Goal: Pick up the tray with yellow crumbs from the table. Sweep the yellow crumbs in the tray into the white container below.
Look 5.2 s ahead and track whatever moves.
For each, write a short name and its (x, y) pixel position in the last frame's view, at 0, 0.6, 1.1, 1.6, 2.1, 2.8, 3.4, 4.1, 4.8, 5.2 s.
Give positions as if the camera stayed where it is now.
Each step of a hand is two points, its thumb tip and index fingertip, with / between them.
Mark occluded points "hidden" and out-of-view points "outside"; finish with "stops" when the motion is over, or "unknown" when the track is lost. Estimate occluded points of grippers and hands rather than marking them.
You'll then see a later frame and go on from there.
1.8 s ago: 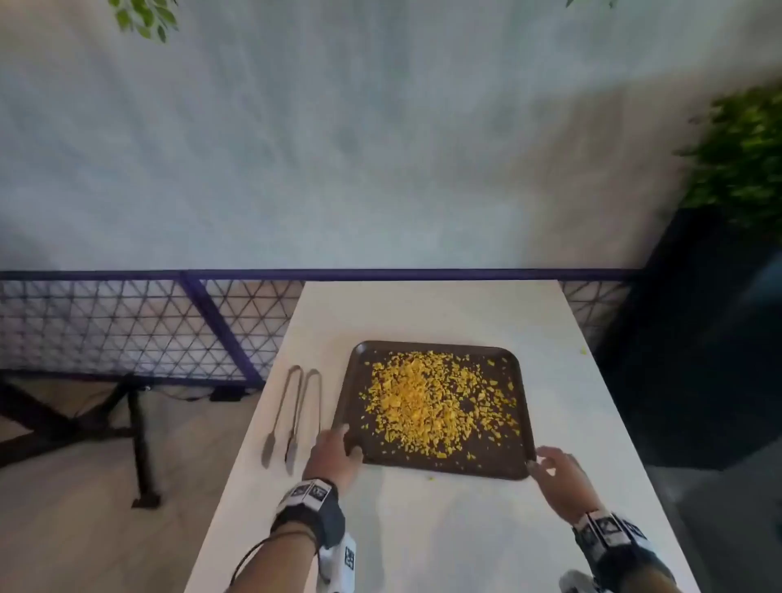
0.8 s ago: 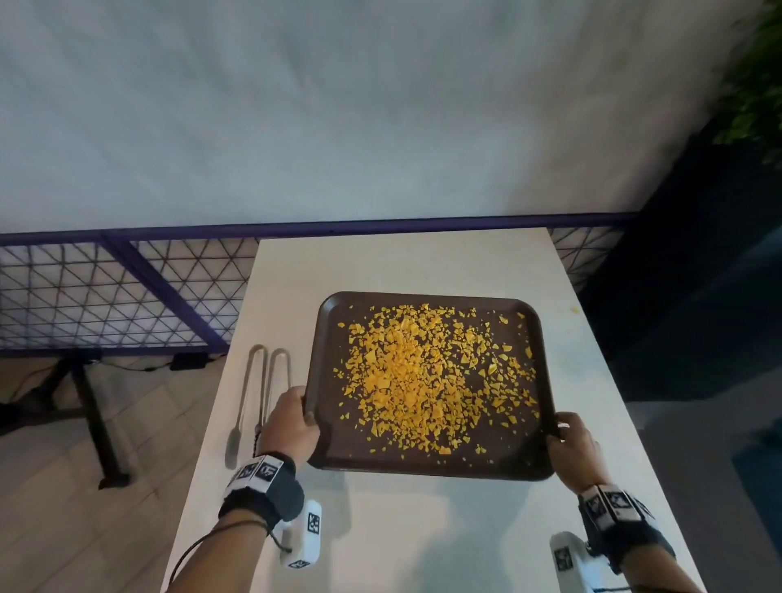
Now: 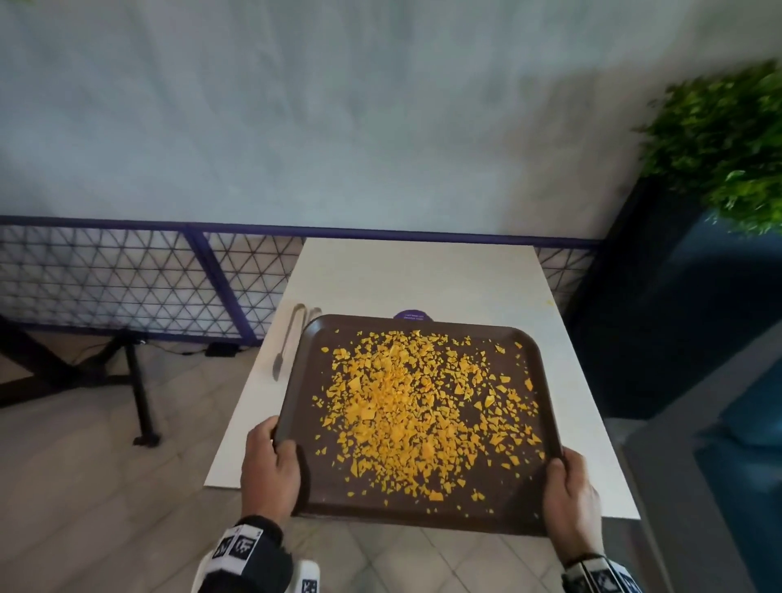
brown plastic tray: (419, 415) (303, 533) outside outside outside (313, 590) (326, 578) (330, 574) (326, 576) (324, 577)
yellow crumbs: (406, 411) (290, 525) outside outside outside (304, 583) (315, 562) (315, 559) (313, 556) (307, 559)
left hand: (283, 439)/(281, 420) (150, 564)/(153, 533) outside outside outside (236, 592)/(227, 572) outside outside outside/(302, 584) outside
right hand: (557, 460)/(551, 454) (461, 577)/(444, 589) outside outside outside outside outside outside outside outside

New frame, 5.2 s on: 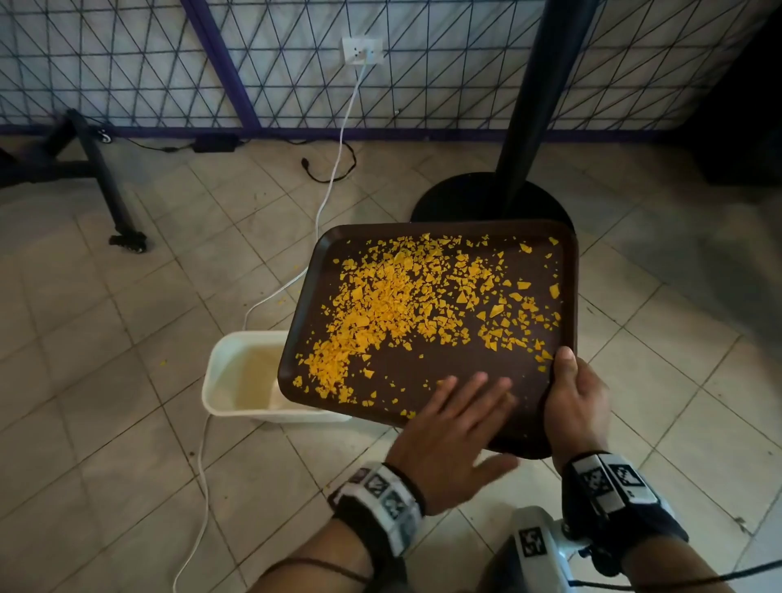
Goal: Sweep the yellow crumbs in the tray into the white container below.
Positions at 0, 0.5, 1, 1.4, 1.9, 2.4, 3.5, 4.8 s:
yellow crumbs: (398, 302) (396, 297) (398, 298) (396, 299) (395, 300) (386, 297) (380, 300) (378, 298)
left hand: (507, 453)/(502, 394) (511, 471)/(506, 409) (396, 424)/(394, 381) (443, 429)/(435, 377) (535, 408)/(539, 355) (469, 379)/(461, 331) (423, 372)/(406, 329) (473, 319)/(458, 276)

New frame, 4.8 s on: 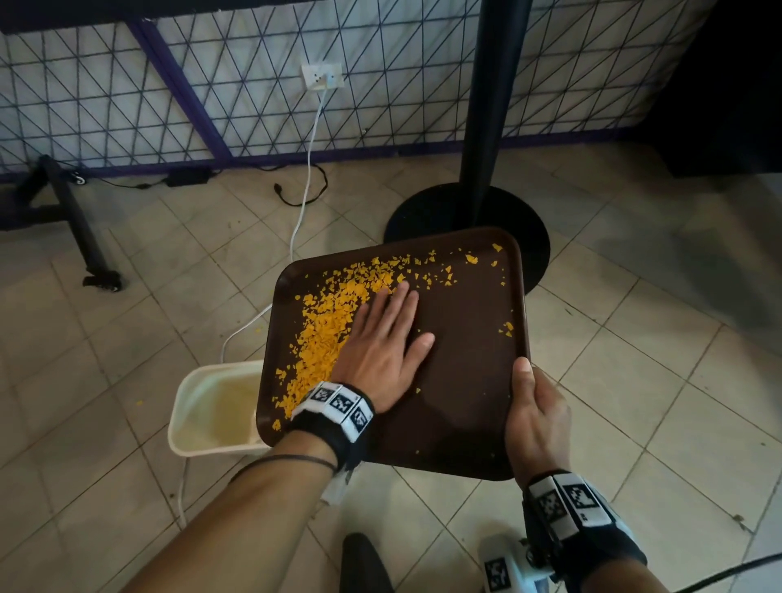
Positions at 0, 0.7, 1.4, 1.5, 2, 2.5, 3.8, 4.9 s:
brown plastic tray: (393, 348) (389, 346) (384, 347) (382, 350) (385, 351) (390, 348) (380, 347) (377, 345)
yellow crumbs: (328, 324) (320, 326) (305, 318) (305, 323) (332, 359) (318, 344) (306, 359) (275, 348)
left hand: (427, 337)/(412, 294) (434, 309)/(417, 269) (410, 301)/(395, 261) (430, 290)/(417, 251) (358, 295)/(348, 265) (312, 287)/(297, 266) (303, 314)/(285, 296) (372, 295)/(350, 265)
right hand: (528, 358)/(499, 371) (520, 357)/(492, 375) (512, 356)/(487, 377) (509, 358)/(486, 379) (507, 358)/(490, 391) (508, 357)/(491, 387) (490, 355)/(478, 386) (489, 354)/(475, 385)

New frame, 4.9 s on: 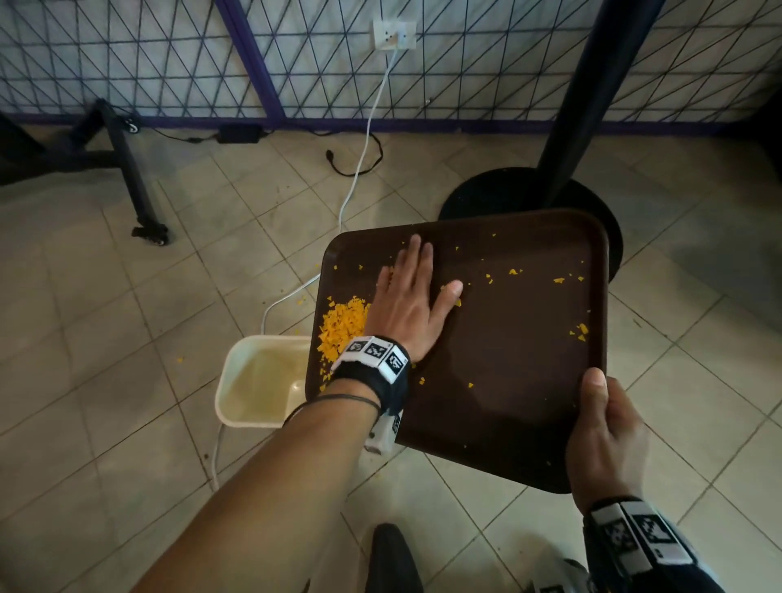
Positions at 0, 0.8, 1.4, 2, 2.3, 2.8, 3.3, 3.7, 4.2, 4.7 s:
yellow crumbs: (343, 330) (350, 342) (367, 353) (371, 356) (367, 355) (378, 383) (378, 375) (364, 371) (370, 379) (381, 384)
left hand: (453, 284)/(426, 247) (445, 336)/(412, 294) (517, 361)/(505, 307) (535, 430)/(550, 376) (505, 389)/(498, 336) (386, 328)/(372, 292) (371, 347)/(356, 318) (369, 294)/(343, 272) (383, 287)/(359, 262) (383, 333)/(355, 301)
right hand: (598, 372)/(571, 403) (604, 372)/(572, 397) (607, 373)/(574, 394) (625, 377)/(574, 395) (609, 371)/(571, 390) (598, 371)/(576, 403) stops

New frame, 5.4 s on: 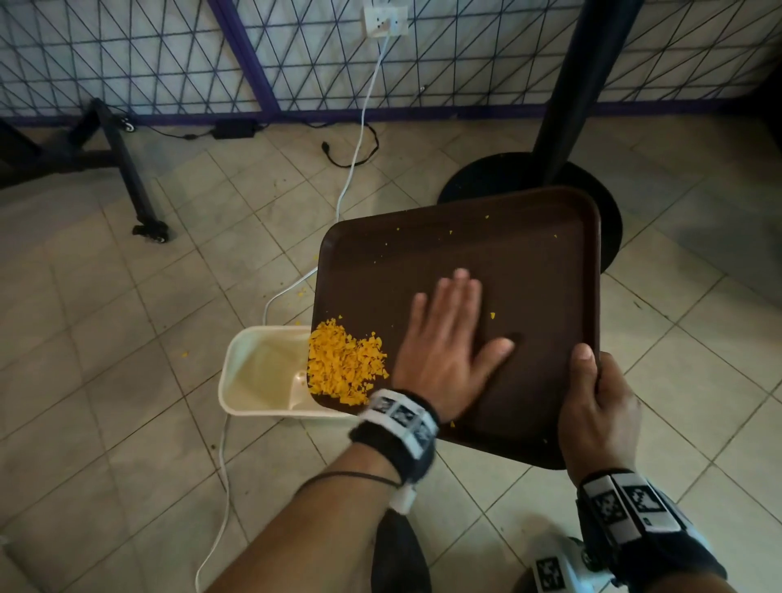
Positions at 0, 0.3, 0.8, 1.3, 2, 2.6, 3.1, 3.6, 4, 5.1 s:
yellow crumbs: (345, 362) (337, 359) (331, 359) (360, 384) (364, 386) (375, 385) (338, 385) (367, 395) (335, 389) (339, 391)
left hand: (502, 341)/(472, 286) (432, 369)/(403, 327) (425, 377)/(398, 332) (364, 321)/(341, 296) (361, 339)/(338, 313) (374, 373)/(348, 340) (508, 427)/(487, 361) (385, 393)/(363, 348) (440, 462)/(437, 408) (346, 392)/(332, 367)

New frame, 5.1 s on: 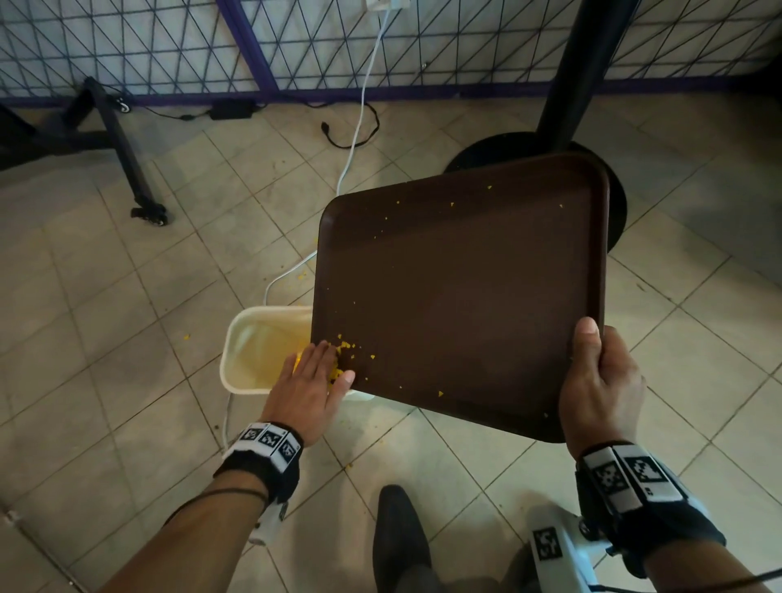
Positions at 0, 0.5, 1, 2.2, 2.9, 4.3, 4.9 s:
yellow crumbs: (338, 364) (308, 366) (308, 366) (308, 366) (308, 366) (308, 366) hidden
left hand: (346, 371)/(333, 347) (360, 376)/(338, 345) (398, 412)/(385, 364) (388, 389)/(372, 348) (340, 389)/(332, 361) (401, 420)/(389, 369) (349, 366)/(338, 338)

